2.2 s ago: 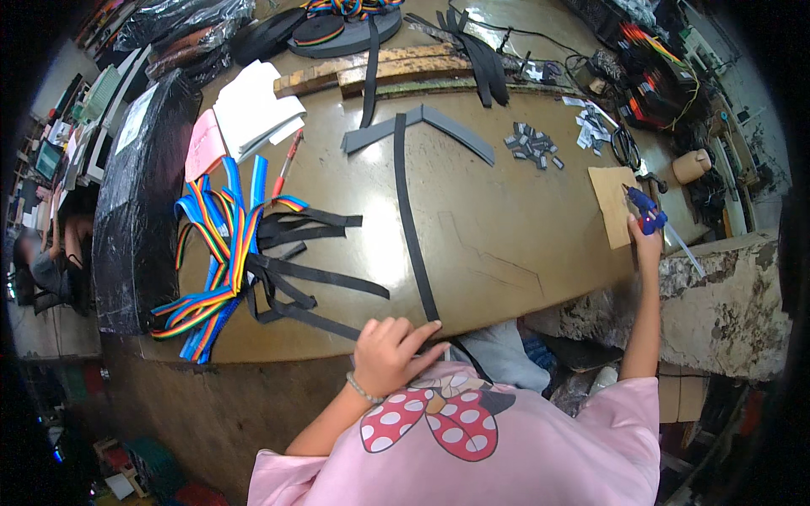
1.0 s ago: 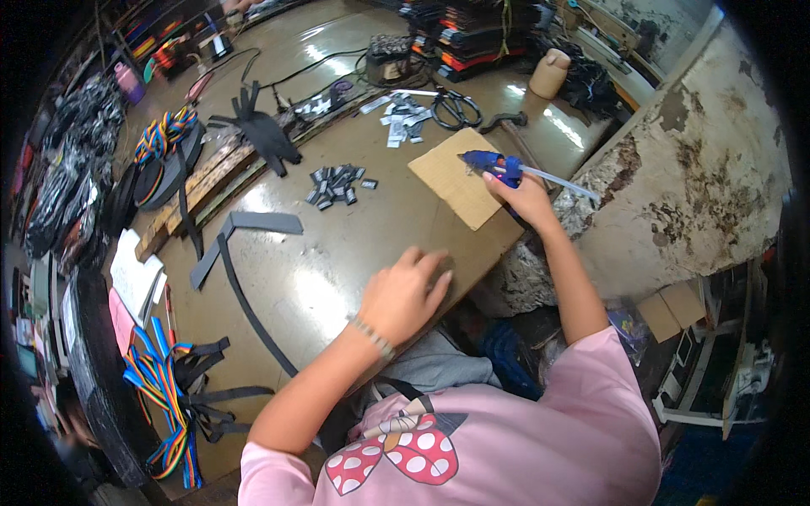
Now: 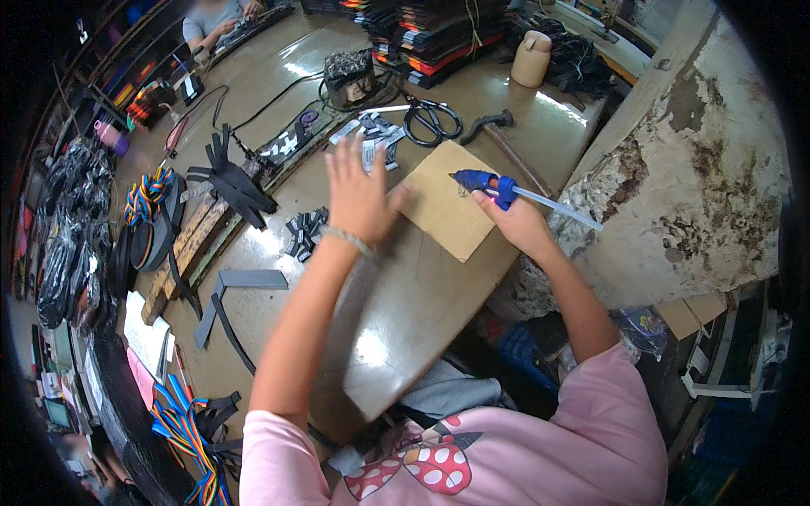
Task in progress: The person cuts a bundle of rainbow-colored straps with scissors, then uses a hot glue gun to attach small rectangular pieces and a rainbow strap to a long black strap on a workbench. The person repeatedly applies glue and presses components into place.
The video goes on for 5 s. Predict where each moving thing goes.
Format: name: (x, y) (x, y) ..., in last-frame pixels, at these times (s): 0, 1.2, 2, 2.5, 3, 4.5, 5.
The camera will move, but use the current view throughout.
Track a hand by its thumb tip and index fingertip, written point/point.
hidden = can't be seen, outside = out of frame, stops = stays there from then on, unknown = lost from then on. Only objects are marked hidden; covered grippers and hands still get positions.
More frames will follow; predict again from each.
blue hot glue gun: (490, 186) (495, 185) (493, 160) (591, 246) (564, 274) (626, 240) (535, 216)
square cardboard piece: (447, 201) (447, 201) (448, 197) (448, 182) (426, 163) (431, 159) (439, 201)
left hand: (404, 180)/(376, 144) (476, 254)/(439, 208) (467, 247)/(439, 216) (420, 226)/(425, 207) (339, 222)/(346, 205) (373, 238)/(386, 203) (452, 265)/(453, 238)
right hand: (475, 196)/(482, 189) (487, 195)/(490, 188) (479, 176)/(499, 158) (558, 247)/(576, 237) (517, 267)/(544, 248) (599, 238)/(616, 230) (518, 219)/(531, 215)

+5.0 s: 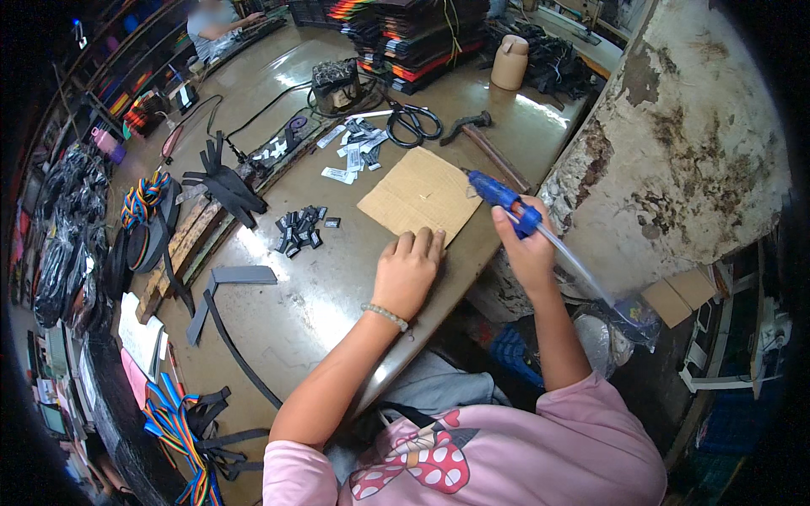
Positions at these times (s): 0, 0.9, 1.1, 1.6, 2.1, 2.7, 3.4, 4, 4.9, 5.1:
blue hot glue gun: (509, 204) (436, 165) (448, 152) (460, 182) (460, 188) (460, 188) (460, 188) (477, 168) (275, 357) (277, 356)
left hand: (434, 259)/(435, 234) (425, 235)/(418, 209) (425, 234)/(418, 208) (428, 234)/(420, 206) (411, 239)/(409, 215) (424, 236)/(423, 195) (375, 236)/(365, 210) (334, 445)/(313, 437) (343, 439)/(333, 431) (344, 440)/(333, 430)
right hand: (495, 210)/(509, 207) (438, 161)/(429, 164) (459, 149)/(445, 159) (462, 189)/(468, 181) (470, 237)/(474, 231) (441, 235)/(443, 222) (447, 229)/(449, 219) (472, 170)/(486, 151) (303, 356)/(287, 323) (306, 357)/(289, 324)

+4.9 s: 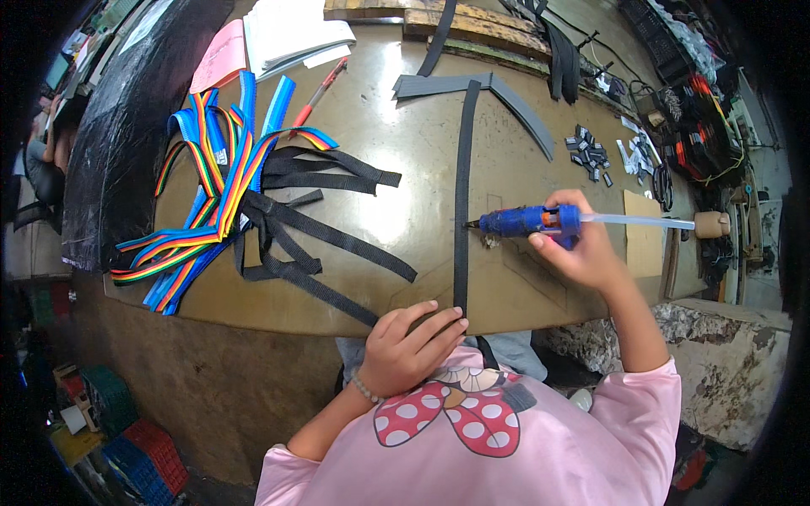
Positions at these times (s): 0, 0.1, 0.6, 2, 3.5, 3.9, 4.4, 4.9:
blue hot glue gun: (534, 223) (533, 223) (529, 234) (668, 261) (668, 261) (668, 261) (679, 226) (532, 211)
gray V-shaped strap: (490, 81) (490, 81) (490, 81) (490, 81) (456, 227) (451, 224) (449, 226) (457, 227)
left hand: (453, 337)/(459, 323) (452, 338)/(459, 324) (451, 338)/(458, 323) (447, 337)/(456, 326) (455, 337)/(461, 322) (437, 241)/(446, 221) (432, 241)/(436, 222) (439, 241)/(442, 222)
right hand: (529, 242)/(546, 204) (528, 244)/(544, 206) (525, 257)/(540, 215) (576, 174)/(573, 175) (466, 240)/(468, 223) (525, 261)/(538, 245) (665, 229)/(677, 225) (521, 227)/(543, 189)

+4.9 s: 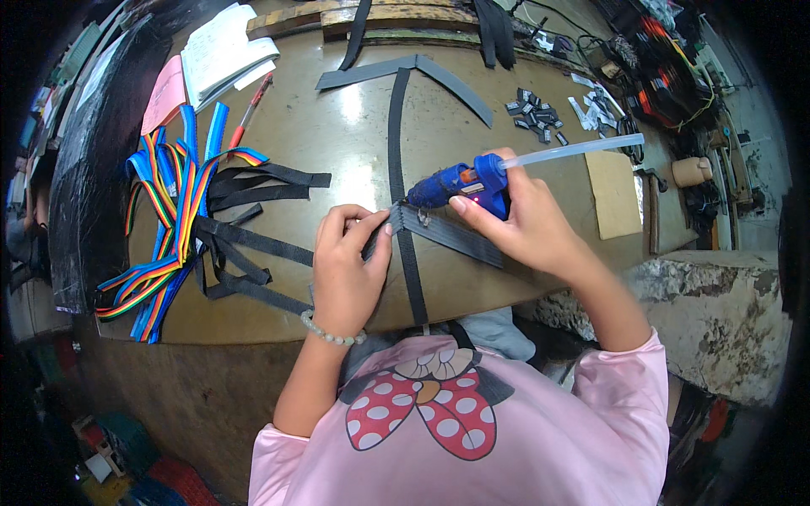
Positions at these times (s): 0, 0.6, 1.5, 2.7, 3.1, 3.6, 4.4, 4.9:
blue hot glue gun: (466, 185) (473, 233) (646, 210) stops
long black strap: (397, 192) (397, 192) (397, 192) (397, 192) (438, 210) (438, 187) (437, 183) (434, 179)
gray V-shaped strap: (401, 215) (400, 213) (423, 221) (433, 239) stops
small black label: (561, 138) (561, 138) (558, 136) (445, 239) (443, 246) hidden hidden (446, 243)
left hand: (383, 232)/(382, 213) (382, 232)/(382, 213) (284, 236)/(283, 222) (425, 306)/(436, 269) (420, 265)/(423, 252) (431, 252)/(417, 228) (433, 251)/(439, 221) (428, 253)/(433, 225)
right hand: (460, 204)/(482, 160) (466, 256)/(484, 215) (559, 139)/(561, 133) (448, 245)/(448, 232) (447, 248)/(450, 234) (442, 234)/(437, 217) (474, 267)/(452, 243) (472, 270)/(451, 245)

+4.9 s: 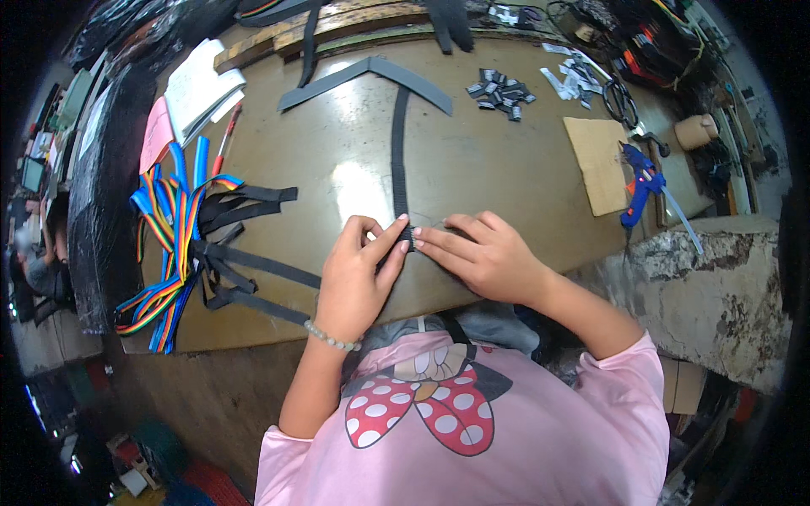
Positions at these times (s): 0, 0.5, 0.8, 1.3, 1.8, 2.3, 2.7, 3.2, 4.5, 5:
blue hot glue gun: (642, 177) (642, 177) (642, 177) (642, 177) (642, 177) (642, 177) (642, 177) (642, 177) (642, 177) (489, 223)
long black strap: (399, 177) (398, 172) (398, 172) (398, 172) (398, 172) (398, 172) (438, 194) (429, 198) (409, 252) (409, 252)
gray V-shaped strap: (408, 238) (409, 240) (409, 238) (411, 240) (401, 241) (410, 239) (407, 228) (420, 264) (404, 239) (405, 236)
claw hammer with wooden handle: (654, 157) (654, 157) (652, 161) (750, 259) (451, 247) (539, 185) (548, 184) stops
left hand: (401, 251)/(403, 222) (396, 252)/(396, 220) (392, 250)/(394, 223) (379, 263)/(375, 251) (380, 268)/(372, 261) (397, 260)/(389, 240) (398, 263)/(396, 263) (406, 265)/(400, 257) (387, 253)/(389, 238) (389, 265)/(391, 251)
right hand: (449, 263)/(423, 240) (743, 190)/(745, 172) (649, 169)/(661, 175) (688, 268)/(663, 216) (457, 285)/(477, 264) (551, 214)/(562, 195) (429, 231)/(412, 246) (413, 253)/(396, 208) (641, 200)/(654, 211) (501, 230)/(501, 196)

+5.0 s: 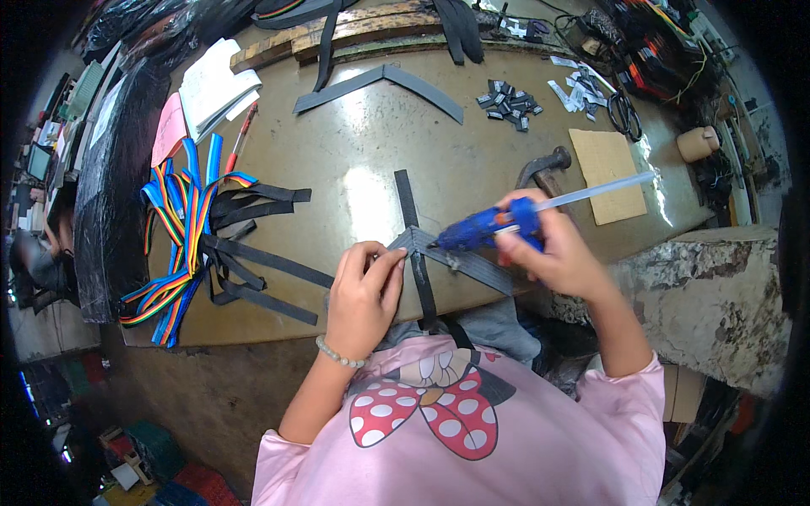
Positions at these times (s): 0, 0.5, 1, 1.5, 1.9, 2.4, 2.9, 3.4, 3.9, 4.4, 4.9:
blue hot glue gun: (496, 228) (474, 214) (501, 257) (651, 194) (657, 202) stops
white printed label: (561, 94) (561, 94) (561, 94) (561, 94) (560, 89) (437, 195) (438, 178) (413, 246) (406, 277) (412, 262) (449, 235)
left hand: (397, 267)/(399, 253) (399, 268)/(400, 254) (397, 269)/(399, 254) (388, 264)/(389, 242) (286, 273)/(289, 255) (384, 263)/(388, 244) (371, 267)/(377, 252) (403, 260)/(397, 248) (415, 290)/(403, 270) (410, 287)/(402, 275) (398, 292)/(389, 267)
right hand: (507, 235)/(508, 202) (476, 229)/(483, 194) (527, 261)/(526, 234) (643, 196)/(643, 206) (561, 95)/(569, 93) (521, 184)/(521, 173) (466, 200)/(463, 190) (441, 252)/(431, 250) (443, 259)/(423, 260) (444, 258)/(418, 249) (478, 228)/(474, 222)

